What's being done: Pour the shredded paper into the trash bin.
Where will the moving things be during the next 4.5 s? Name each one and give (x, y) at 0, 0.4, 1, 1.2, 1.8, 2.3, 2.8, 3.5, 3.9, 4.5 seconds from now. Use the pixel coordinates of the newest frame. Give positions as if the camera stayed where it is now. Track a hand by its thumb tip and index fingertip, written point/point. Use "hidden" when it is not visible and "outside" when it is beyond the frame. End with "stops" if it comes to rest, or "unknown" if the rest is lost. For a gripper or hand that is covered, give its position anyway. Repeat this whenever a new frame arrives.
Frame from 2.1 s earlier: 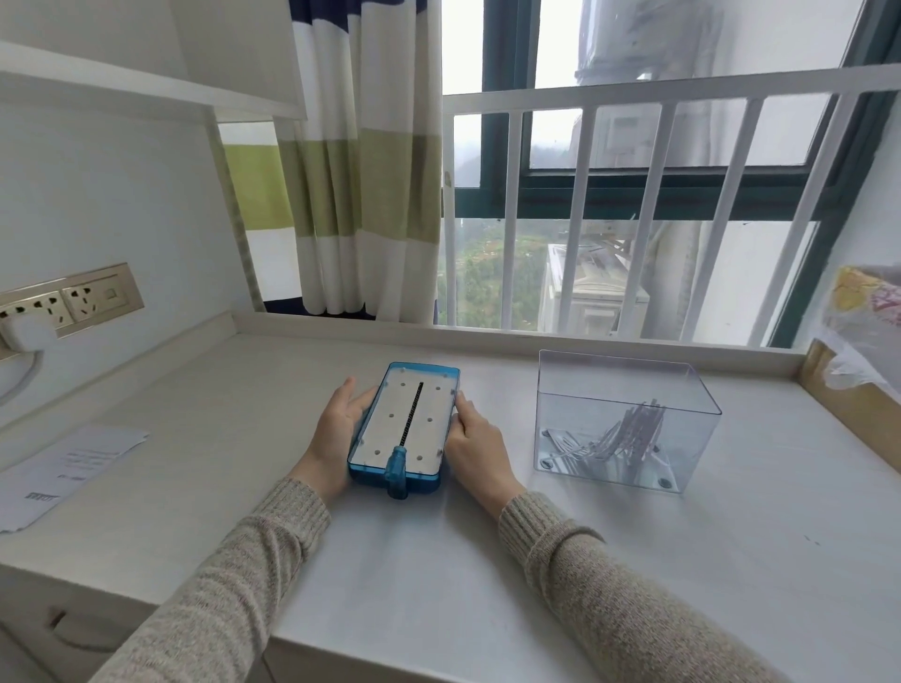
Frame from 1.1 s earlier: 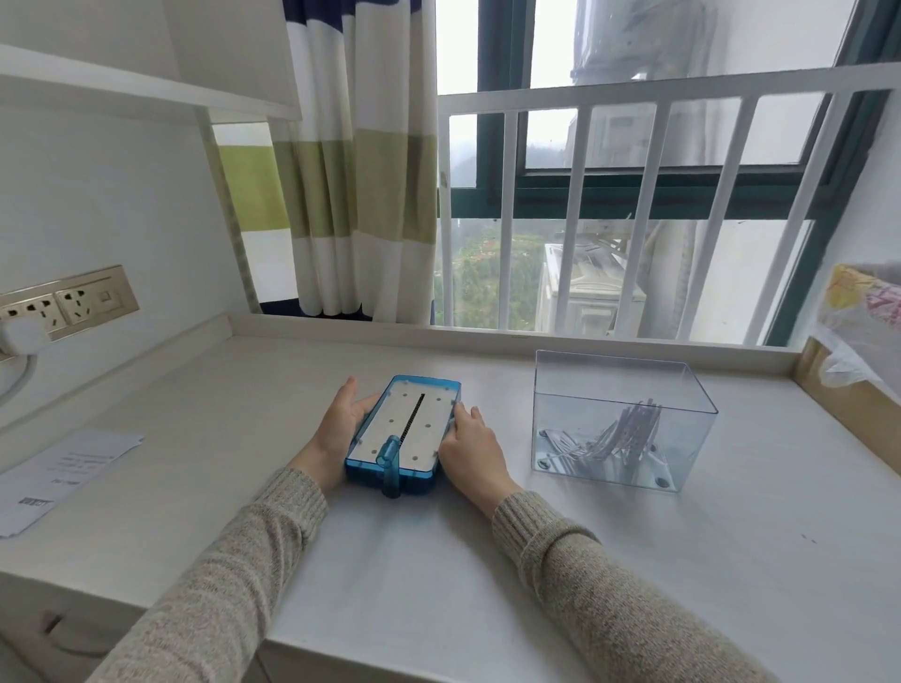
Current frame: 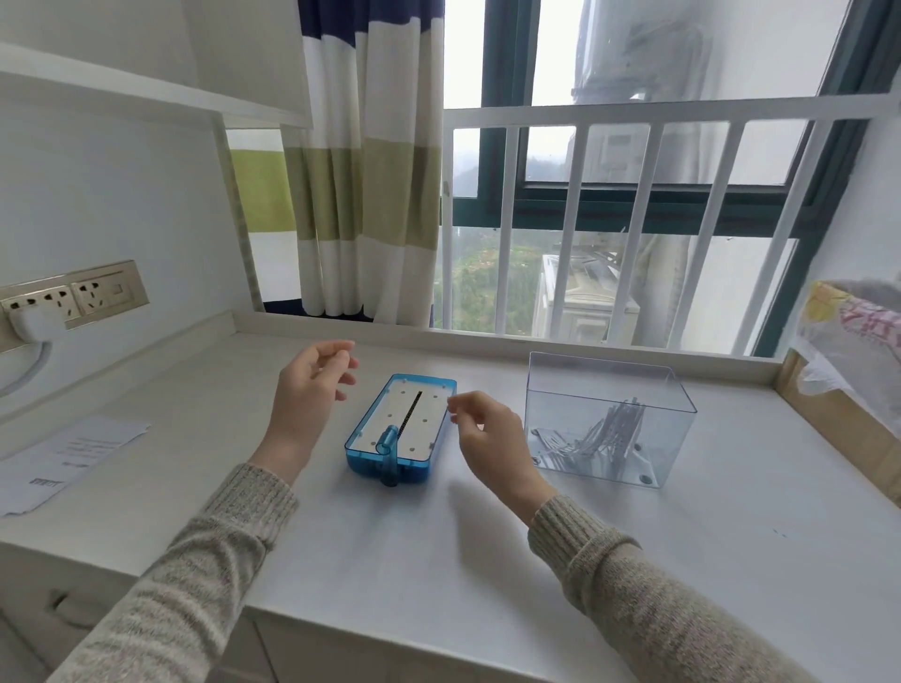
clear plastic shredder container: (604, 420) (604, 420) (604, 420) (604, 420) (604, 420) (604, 420) (602, 419) (604, 418) (607, 409) (631, 375)
bunch of shredded paper strips: (601, 439) (601, 439) (601, 439) (601, 439) (601, 439) (601, 439) (601, 439) (603, 438) (606, 430) (634, 388)
left hand: (339, 354)/(353, 348) (399, 359)/(424, 363) (519, 420)/(531, 421) (532, 431)/(539, 434) (534, 422)/(514, 391) (560, 433)/(514, 379) (587, 447)/(521, 380) (590, 436)/(531, 378) (588, 413)/(534, 371) (603, 373)/(554, 334)
right hand: (465, 411)/(447, 402) (479, 422)/(471, 434) (575, 466)/(573, 488) (606, 471)/(606, 497) (677, 453)/(701, 466) (658, 464)/(701, 404) (634, 457)/(671, 397) (621, 450)/(658, 389) (623, 441)/(658, 383) (669, 395)/(686, 356)

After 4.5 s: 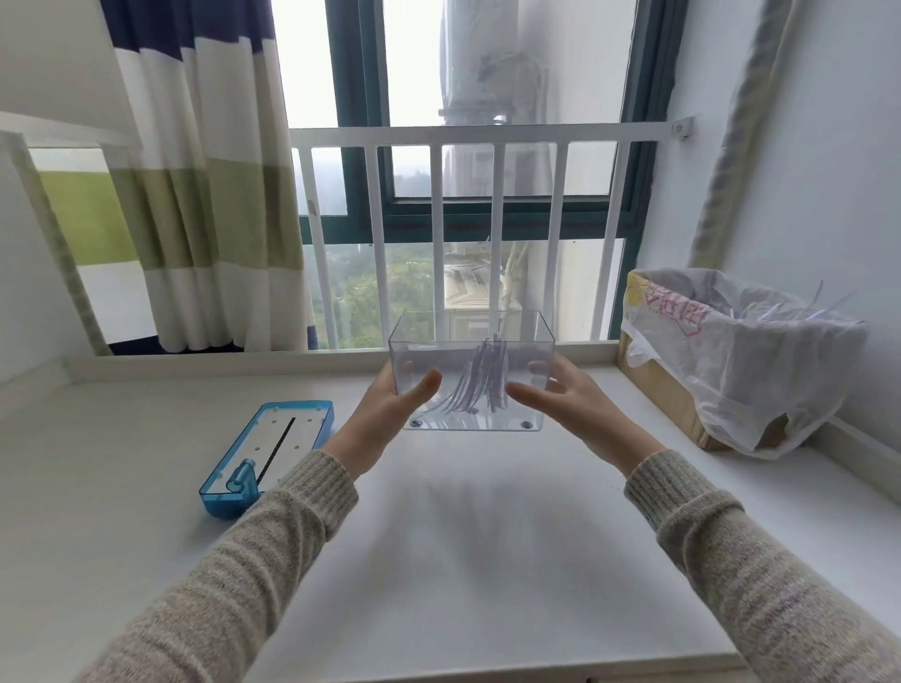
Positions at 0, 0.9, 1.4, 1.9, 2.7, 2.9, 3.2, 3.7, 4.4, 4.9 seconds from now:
clear plastic shredder container: (472, 372) (522, 346) (561, 327) (604, 305) (652, 257) (666, 243) (673, 234) (702, 230) (728, 218) (731, 211)
bunch of shredded paper strips: (476, 383) (519, 351) (558, 331) (600, 315) (649, 280) (657, 269) (666, 264) (679, 271) (712, 264) (738, 303)
left hand: (443, 374)/(413, 342) (476, 333)/(457, 316) (536, 329)/(510, 330) (561, 298)/(545, 307) (610, 243)/(615, 258) (629, 235)/(640, 241) (649, 220)/(654, 227) (686, 190)/(642, 199) (741, 166)/(702, 172) (758, 167)/(713, 164)
right hand: (504, 385)/(517, 348) (556, 357)/(587, 326) (590, 337)/(635, 319) (642, 326)/(670, 312) (693, 284)/(674, 293) (692, 266)/(673, 274) (693, 256)/(667, 267) (706, 243)/(679, 253) (732, 225)/(700, 225) (741, 228)/(676, 243)

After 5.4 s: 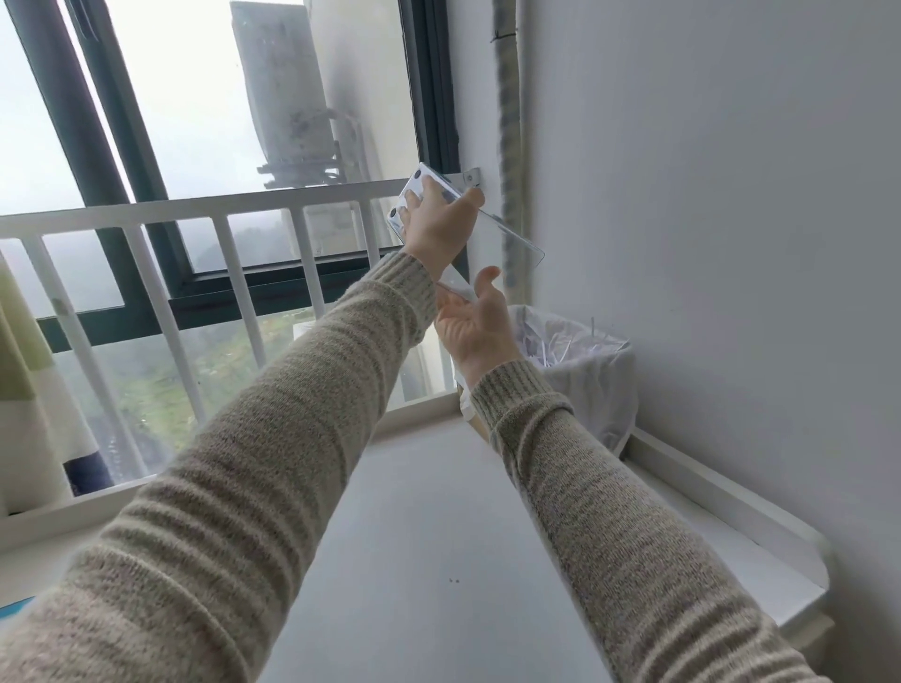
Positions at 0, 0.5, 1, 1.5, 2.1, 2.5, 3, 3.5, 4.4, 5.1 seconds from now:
clear plastic shredder container: (465, 239) (438, 241) (399, 277) (368, 298) (334, 373) (302, 413) (265, 460) (239, 510) (241, 564) (252, 577)
left hand: (477, 196)/(435, 181) (436, 206)/(389, 188) (390, 266)/(336, 250) (373, 308)/(316, 289) (262, 346)/(260, 352) (232, 408)/(273, 390) (216, 459)/(236, 435) (186, 531)/(188, 474) (192, 619)/(190, 526) (205, 639)/(203, 542)
right hand: (486, 260)/(432, 279) (458, 268)/(436, 270) (451, 288)/(423, 326) (391, 290)/(399, 311) (373, 376)/(382, 375) (363, 417)/(362, 402) (321, 460)/(341, 417) (300, 511)/(311, 442) (316, 580)/(311, 486) (324, 594)/(317, 500)

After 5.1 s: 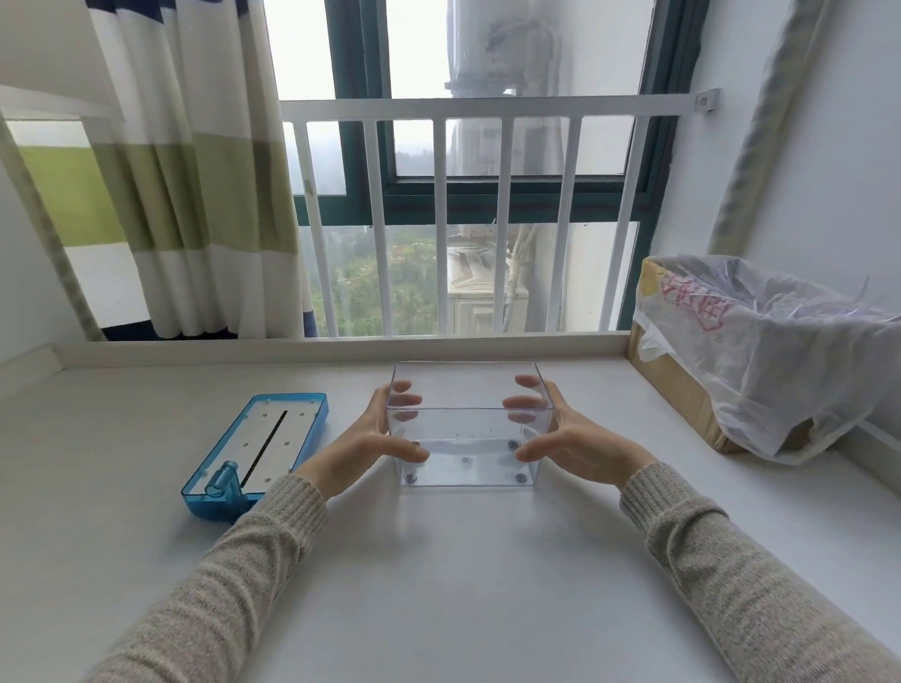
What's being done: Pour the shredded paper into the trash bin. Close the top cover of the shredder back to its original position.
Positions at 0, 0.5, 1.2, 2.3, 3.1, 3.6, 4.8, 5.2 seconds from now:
blue shredder top cover with crank: (258, 453) (258, 453) (258, 453) (258, 453) (258, 453) (258, 453) (238, 437) (232, 421)
left hand: (428, 456)/(418, 390) (420, 465)/(419, 395) (419, 455)/(387, 402) (355, 513)/(362, 504) (187, 549)/(211, 547) (151, 463)/(172, 466) (174, 415)/(238, 415) (146, 406)/(207, 389)
right hand: (516, 459)/(509, 386) (517, 462)/(506, 388) (552, 472)/(548, 432) (455, 511)/(445, 500) (321, 506)/(343, 466) (300, 482)/(319, 461) (201, 516)/(247, 428) (216, 464)/(252, 408)

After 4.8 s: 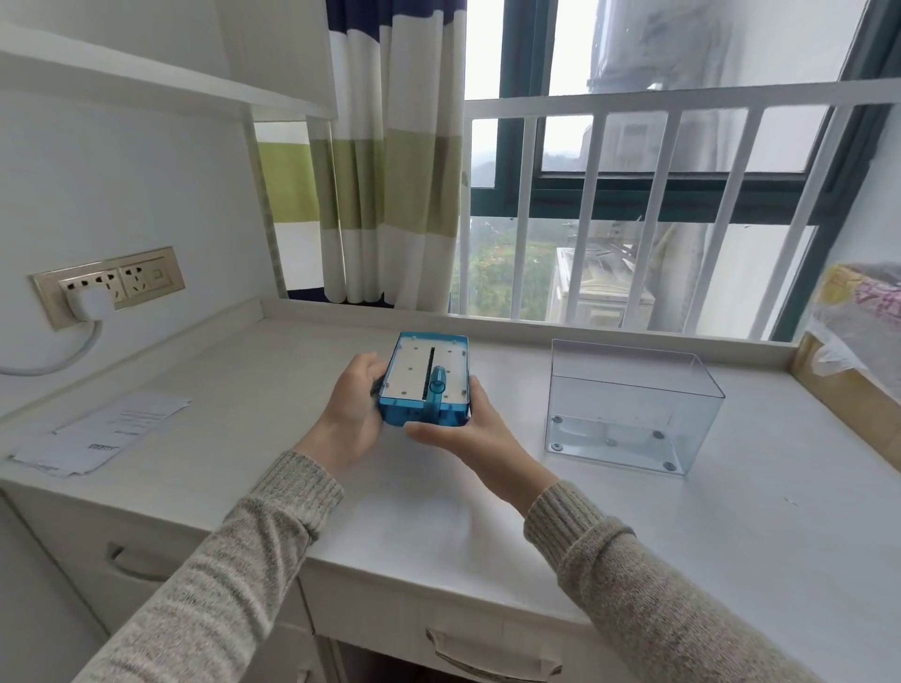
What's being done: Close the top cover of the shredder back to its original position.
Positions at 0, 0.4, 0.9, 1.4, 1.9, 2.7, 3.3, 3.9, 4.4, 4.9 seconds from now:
blue shredder top cover with crank: (425, 379) (431, 363) (447, 358) (465, 345) (488, 319) (520, 320) (614, 279) (664, 309) (656, 334) (639, 349)
left hand: (379, 354)/(421, 363) (375, 339)/(411, 335) (367, 330)/(364, 324) (385, 310)/(407, 305) (418, 280)/(423, 295) (452, 279)/(452, 303) (563, 362)/(505, 223) (598, 344)/(574, 242) (614, 356)/(582, 278) (613, 372)/(568, 302)
right hand: (408, 432)/(434, 373) (425, 392)/(448, 354) (486, 360)/(473, 362) (525, 345)/(500, 350) (592, 319)/(547, 339) (588, 337)/(561, 271) (667, 352)/(700, 209) (732, 359)/(732, 253) (727, 375)/(712, 294) (697, 383)/(690, 311)

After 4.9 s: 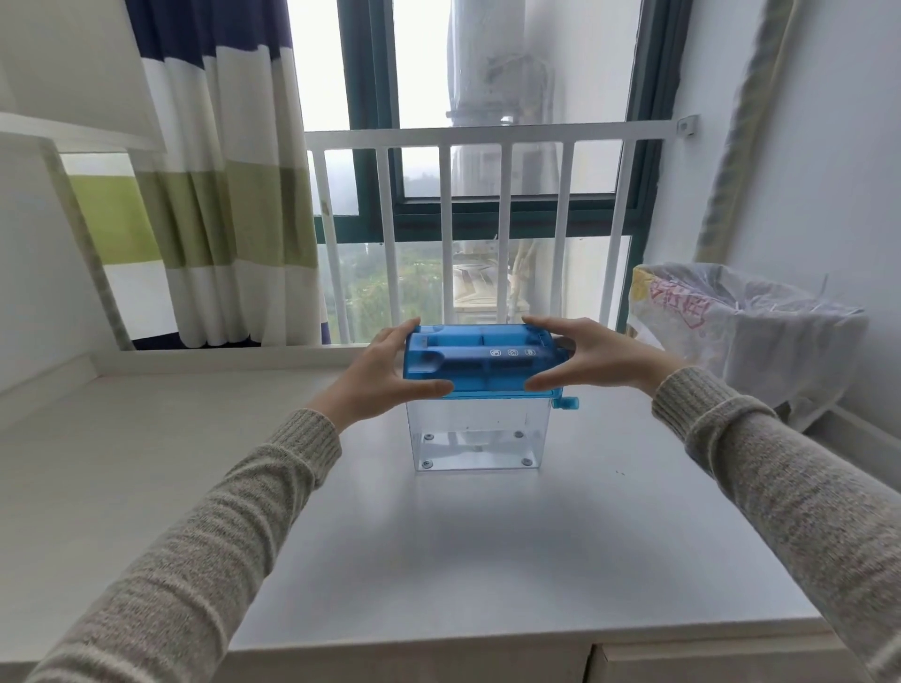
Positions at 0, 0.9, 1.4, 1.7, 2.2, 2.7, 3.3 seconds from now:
left hand: (454, 386)/(418, 324) (446, 390)/(421, 337) (439, 361)/(420, 334) (437, 367)/(420, 339) (437, 372)/(423, 338) (438, 370)/(424, 339) (431, 364)/(415, 331)
right hand: (530, 384)/(523, 321) (523, 387)/(511, 334) (520, 369)/(508, 336) (517, 369)/(506, 338) (518, 363)/(507, 340) (517, 362)/(507, 341) (518, 357)/(520, 325)

